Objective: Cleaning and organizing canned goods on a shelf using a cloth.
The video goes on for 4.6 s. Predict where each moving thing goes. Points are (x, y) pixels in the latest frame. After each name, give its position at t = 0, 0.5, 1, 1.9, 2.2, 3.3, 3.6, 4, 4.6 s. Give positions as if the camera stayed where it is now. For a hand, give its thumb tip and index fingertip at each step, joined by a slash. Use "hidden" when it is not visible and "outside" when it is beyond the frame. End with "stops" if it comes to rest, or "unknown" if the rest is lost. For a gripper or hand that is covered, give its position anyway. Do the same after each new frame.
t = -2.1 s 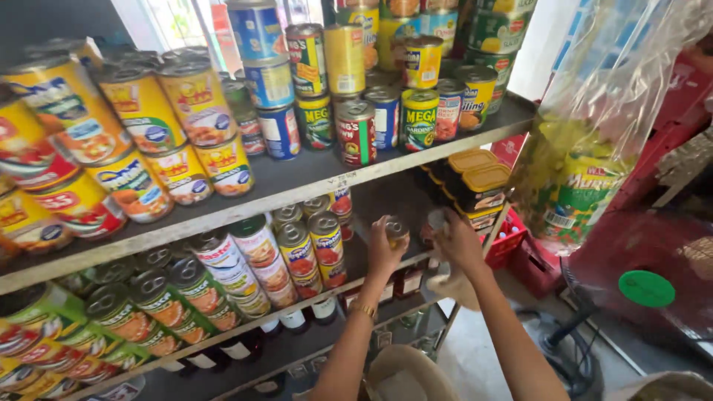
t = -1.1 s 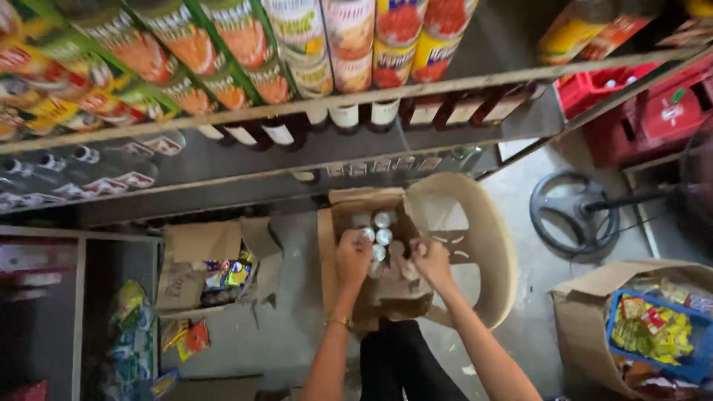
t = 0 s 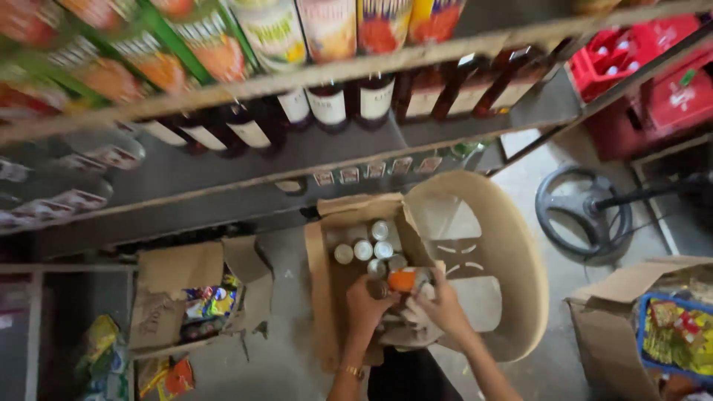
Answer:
beige cleaning cloth: (410, 321) (509, 275) outside outside outside (698, 82) outside hidden hidden
orange-yellow can: (405, 282) (486, 198) outside outside outside outside stops
Lucky 7 can: (378, 290) (419, 186) outside outside outside outside outside outside hidden
left hand: (396, 296)/(378, 282) (459, 200)/(426, 155) outside outside outside outside outside unknown
right hand: (415, 292)/(427, 270) (561, 210)/(544, 194) outside outside outside outside outside unknown

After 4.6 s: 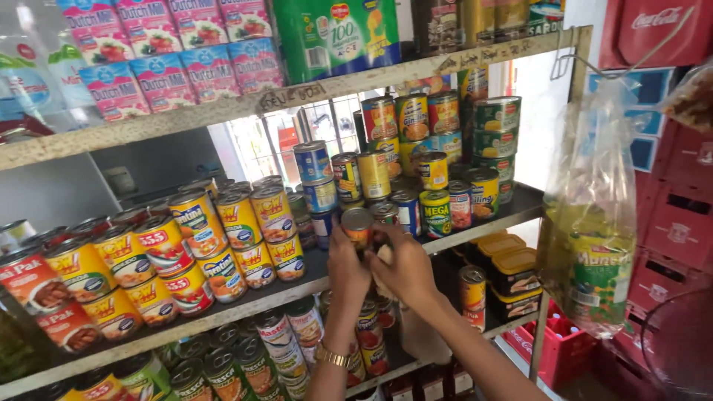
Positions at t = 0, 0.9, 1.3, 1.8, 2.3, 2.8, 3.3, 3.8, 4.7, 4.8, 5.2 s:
beige cleaning cloth: (418, 323) outside outside outside outside outside outside outside outside outside outside
Lucky 7 can: (358, 229) hidden hidden hidden hidden hidden hidden (375, 276) stops
left hand: (366, 246)/(338, 218) outside outside outside outside outside outside outside outside outside outside
right hand: (369, 254)/(379, 224) outside outside outside outside outside outside outside outside outside outside

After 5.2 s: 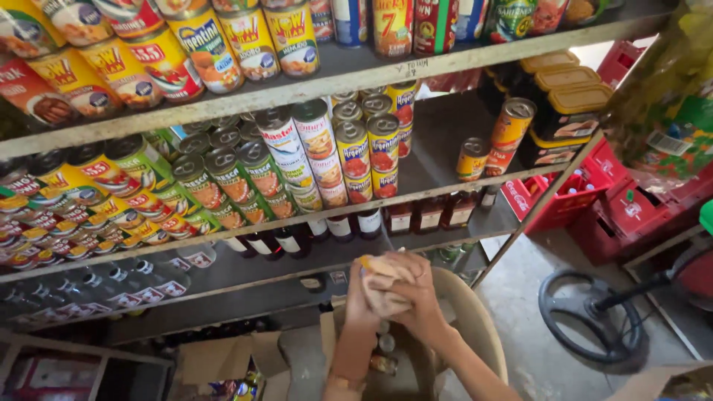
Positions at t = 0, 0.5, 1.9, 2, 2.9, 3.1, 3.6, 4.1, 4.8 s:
beige cleaning cloth: (387, 284) (400, 300) (406, 247) (401, 271) (397, 263) (405, 285) (428, 300) (403, 320) (406, 309)
yellow Argentina meat loaf can: (369, 271) (371, 289) (391, 289) (380, 284) (392, 307) (377, 294) (389, 331) (384, 342) (393, 337)
left hand: (356, 262)/(382, 261) (362, 269)/(385, 265) (376, 265)/(389, 269) (363, 264)/(379, 266) (369, 287)/(384, 284) (353, 277)/(375, 275) (415, 349)/(401, 311) (413, 353)/(401, 315) (418, 353)/(408, 313)
right hand: (380, 304)/(379, 284) (398, 312)/(395, 273) (407, 253)/(406, 243) (397, 273)/(400, 248) (396, 263)/(394, 245) (407, 292)/(398, 283) (436, 291)/(426, 281) (402, 340)/(390, 294) (398, 335)/(392, 285)

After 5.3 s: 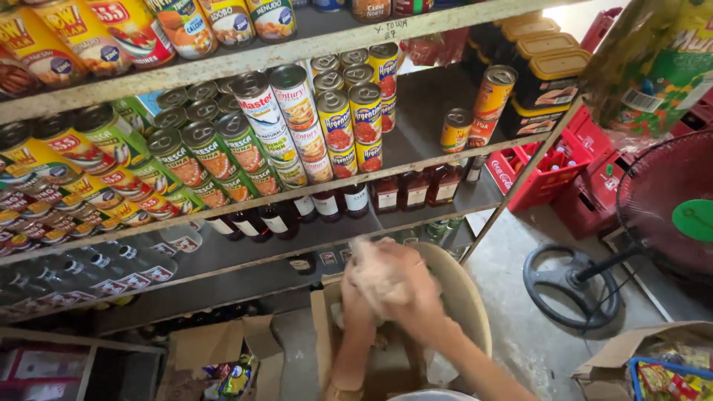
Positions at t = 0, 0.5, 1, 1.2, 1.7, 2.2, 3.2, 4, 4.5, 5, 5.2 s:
beige cleaning cloth: (377, 276) (397, 256) (410, 264) (387, 280) (452, 261) (434, 218) (430, 207) (421, 262) (401, 328) (402, 327) (382, 321)
yellow Argentina meat loaf can: (378, 281) (371, 262) (381, 274) (386, 256) (402, 199) (409, 140) (397, 121) (391, 131) stops
yellow Argentina meat loaf can: hidden hidden hidden hidden hidden hidden hidden (372, 334) (372, 334) (368, 327) (369, 316)
left hand: (379, 268)/(376, 257) (346, 247)/(377, 244) (360, 259)/(384, 255) (374, 257)/(392, 259) (418, 212)/(397, 192) (424, 144)/(395, 126) (414, 151)/(394, 129) (371, 233)/(377, 231) (346, 307)/(346, 309) (355, 310)/(359, 310) (373, 314)/(361, 296)
right hand: (385, 278)/(393, 243) (397, 261)/(395, 243) (397, 276)/(404, 251) (392, 287)/(389, 255) (442, 247)/(435, 213) (415, 183)/(424, 146) (403, 161)/(403, 130) (408, 223)/(406, 220) (368, 314)/(378, 305) (362, 320)/(362, 299) (370, 312)/(366, 289)

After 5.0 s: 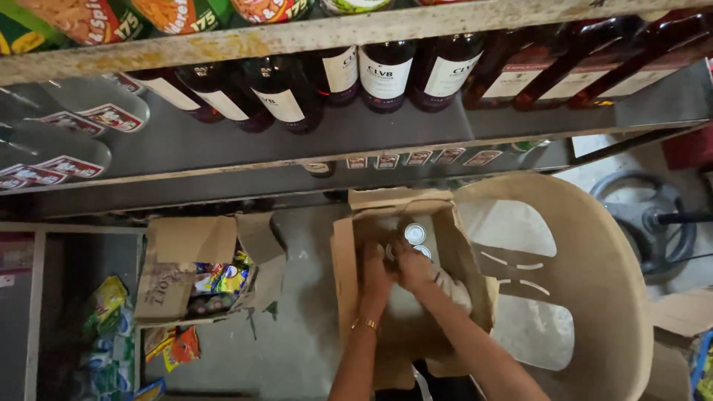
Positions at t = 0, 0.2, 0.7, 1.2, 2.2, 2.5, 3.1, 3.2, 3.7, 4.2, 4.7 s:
beige cleaning cloth: (450, 292) (428, 290) (538, 368) outside hidden outside outside outside outside outside outside
yellow Argentina meat loaf can: (390, 258) (400, 258) (447, 258) outside (510, 327) (527, 391) outside outside (485, 395) outside (520, 387)
left hand: (380, 246)/(385, 245) (411, 272)/(397, 241) (451, 262)/(470, 256) outside outside/(515, 307) outside/(549, 353) outside outside outside outside outside/(564, 400)
right hand: (390, 268)/(394, 237) (409, 272)/(407, 235) (521, 382)/(578, 335) outside unknown

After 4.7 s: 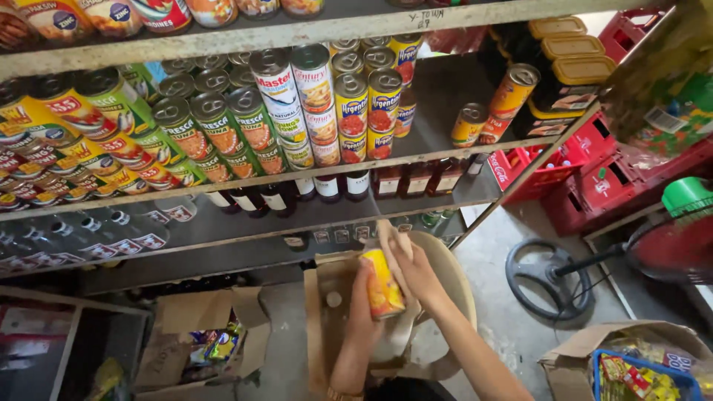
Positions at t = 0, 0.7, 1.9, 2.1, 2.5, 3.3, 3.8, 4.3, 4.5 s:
beige cleaning cloth: (399, 278) (373, 290) (359, 288) (386, 275) (374, 291) (412, 302) (417, 286) (414, 264) (413, 274)
yellow Argentina meat loaf can: (382, 284) (353, 291) (367, 294) (370, 294) (376, 291) (388, 283) (390, 282) (392, 292) (388, 283)
left hand: (362, 271)/(378, 259) (338, 280)/(359, 263) (375, 294)/(357, 263) (353, 281)/(367, 266) (361, 275)/(368, 262) (379, 268)/(381, 261) (361, 265)/(384, 267) (362, 269)/(381, 261) (364, 263)/(383, 256)
right hand: (391, 246)/(383, 249) (371, 302)/(365, 266) (358, 295)/(361, 255) (383, 262)/(378, 238) (376, 289)/(395, 249) (417, 245)/(397, 239) (411, 235)/(399, 223) (411, 241)/(405, 235) (411, 259)/(403, 238)

